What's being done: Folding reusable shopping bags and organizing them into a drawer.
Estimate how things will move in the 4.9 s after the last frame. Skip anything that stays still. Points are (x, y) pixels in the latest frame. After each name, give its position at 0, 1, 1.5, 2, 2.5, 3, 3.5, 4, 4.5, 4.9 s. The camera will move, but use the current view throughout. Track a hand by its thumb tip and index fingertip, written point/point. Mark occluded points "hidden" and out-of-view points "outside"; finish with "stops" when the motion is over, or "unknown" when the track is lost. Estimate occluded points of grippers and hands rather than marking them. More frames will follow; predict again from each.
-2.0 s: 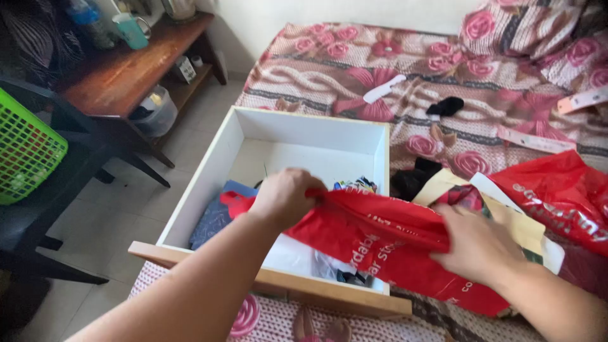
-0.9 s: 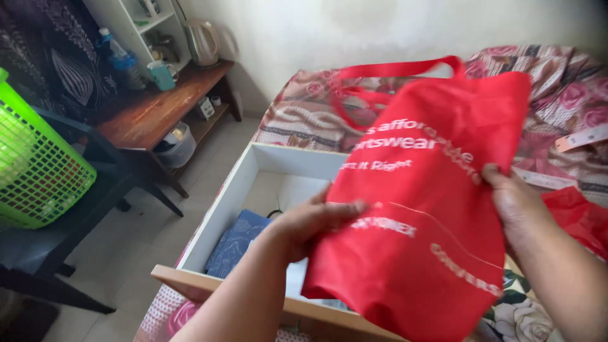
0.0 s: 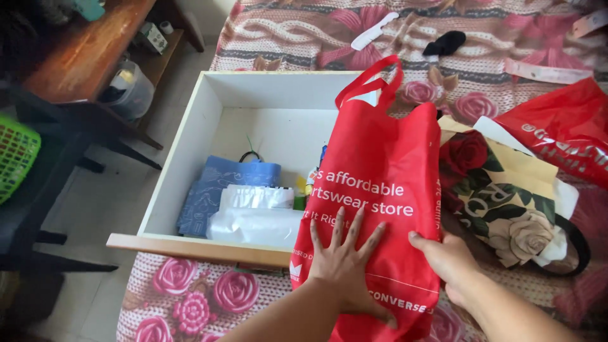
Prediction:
red fabric shopping bag with white lettering: (375, 214) (379, 221) (384, 226) (385, 225) (394, 212) (409, 181) (401, 189) (405, 198) (394, 146) (400, 148)
left hand: (387, 334)/(382, 223) (368, 341)/(386, 230) (384, 335)/(383, 233) (380, 329)/(377, 247) (393, 316)/(396, 246) (387, 285)/(382, 227) (314, 280)/(349, 248) (310, 224)/(303, 227) (318, 179)/(312, 169) (367, 222)/(374, 196)
right hand: (411, 234)/(409, 234) (446, 221)/(457, 197) (442, 278)/(393, 251) (427, 314)/(396, 275) (429, 256)/(424, 261) (428, 223)/(411, 217) (448, 237)/(401, 188) (445, 190)/(454, 182) (456, 161)/(458, 158) (444, 155)/(432, 150)

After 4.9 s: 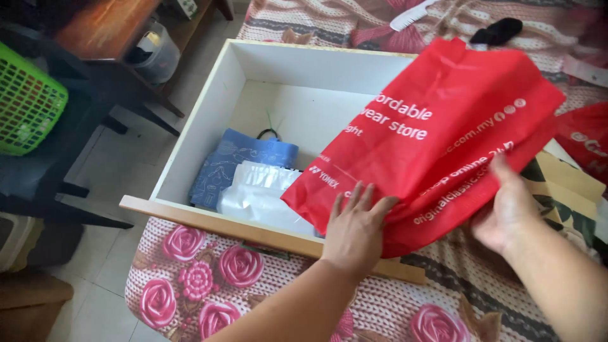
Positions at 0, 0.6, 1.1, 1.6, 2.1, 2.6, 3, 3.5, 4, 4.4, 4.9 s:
red fabric shopping bag with white lettering: (432, 147) (415, 144) (420, 160) (412, 187) (408, 175) (396, 159) (404, 206) (407, 219) (481, 31) outside outside
left hand: (382, 223)/(395, 197) (365, 230)/(373, 220) (366, 226)/(364, 210) (305, 196)/(298, 181) (322, 194)/(287, 173) (332, 180)/(326, 183) (358, 236)/(344, 242) (391, 180)/(408, 199) (403, 89)/(470, 63) outside outside
right hand: (483, 162)/(468, 154) (453, 192)/(419, 142) (446, 190)/(424, 178) (481, 170)/(486, 155) (486, 137)/(509, 124) (334, 245)/(348, 161) (377, 285)/(365, 237) (404, 286)/(387, 237) (544, 6)/(499, 49) outside (426, 10)/outside

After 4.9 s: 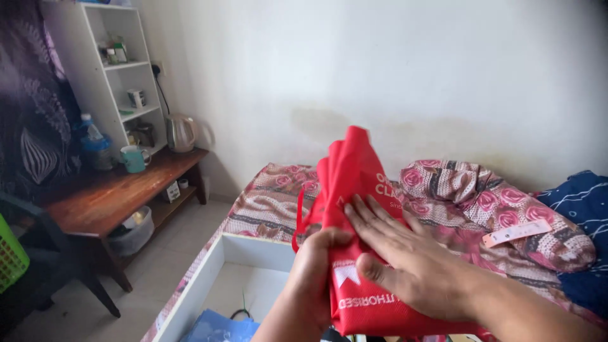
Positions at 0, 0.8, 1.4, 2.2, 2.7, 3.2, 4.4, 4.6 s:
red fabric shopping bag with white lettering: (366, 237) (408, 250) (419, 211) (397, 193) (330, 125) (296, 139) (272, 156) (292, 172)
left hand: (349, 234)/(365, 234) (395, 232)/(409, 218) (354, 177)/(379, 177) (368, 166)/(362, 171) (292, 127)/(318, 130) (262, 124)/(258, 125) (266, 144)/(278, 142) (277, 150)/(296, 142)
right hand: (360, 260)/(354, 203) (459, 308)/(390, 290) (427, 192)/(427, 162) (440, 137)/(425, 131) (411, 190)/(401, 206) (486, 171)/(454, 197) (379, 244)/(380, 231) (401, 252)/(399, 245)

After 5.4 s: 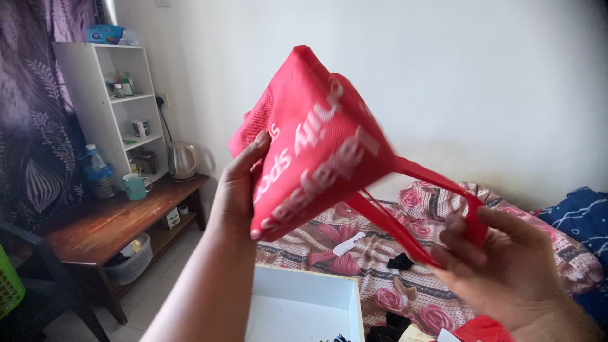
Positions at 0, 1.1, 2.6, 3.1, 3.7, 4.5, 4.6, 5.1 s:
red fabric shopping bag with white lettering: (312, 147) (392, 232) (348, 192) (314, 160) (327, 189) (345, 259) (361, 273) (303, 208)
left hand: (262, 136)/(280, 133) (346, 217)/(352, 184) (323, 175)/(367, 187) (282, 146)/(338, 155) (303, 170)/(341, 177) (333, 274)/(343, 215) (335, 286)/(344, 219) (292, 213)/(296, 205)
right hand: (485, 213)/(457, 227) (423, 226)/(412, 212) (419, 183)/(365, 190) (417, 197)/(398, 207) (432, 175)/(419, 187) (512, 132)/(463, 142) (506, 127)/(459, 140) (350, 180)/(317, 207)

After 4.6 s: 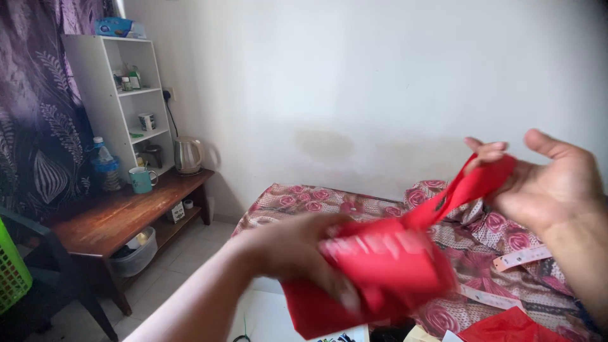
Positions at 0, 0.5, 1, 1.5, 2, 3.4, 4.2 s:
red fabric shopping bag with white lettering: (371, 274) (312, 207) (393, 173) (405, 179) (395, 224) (291, 313) (308, 291)
left hand: (347, 287)/(354, 219) (299, 212)/(303, 204) (400, 192)/(388, 172) (399, 210)/(399, 177) (384, 261)/(383, 226) (289, 302)/(291, 308) (304, 283)/(300, 288)
right hand: (520, 130)/(471, 142) (364, 181)/(330, 208) (504, 195)/(483, 170) (467, 130)/(463, 93) (409, 189)/(402, 178) (331, 293)/(327, 288) (362, 290)/(363, 294)

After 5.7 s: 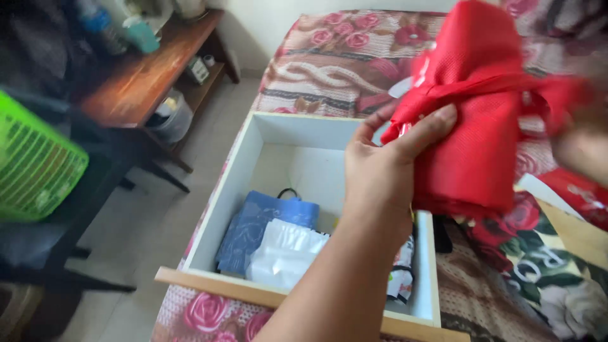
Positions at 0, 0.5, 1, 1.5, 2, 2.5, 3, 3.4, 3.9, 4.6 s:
red fabric shopping bag with white lettering: (465, 112) (469, 130) (415, 196) (430, 188) (331, 234) (325, 205) (385, 147) (382, 191) (393, 86) (314, 24)
left hand: (439, 113)/(403, 108) (457, 155)/(429, 113) (399, 129)/(404, 148) (479, 116)/(456, 144) (314, 179)/(322, 202) (309, 164)/(315, 172) (387, 150)/(393, 149) (336, 234)/(343, 164) (335, 127)/(370, 42) (313, 79)/(289, 61)

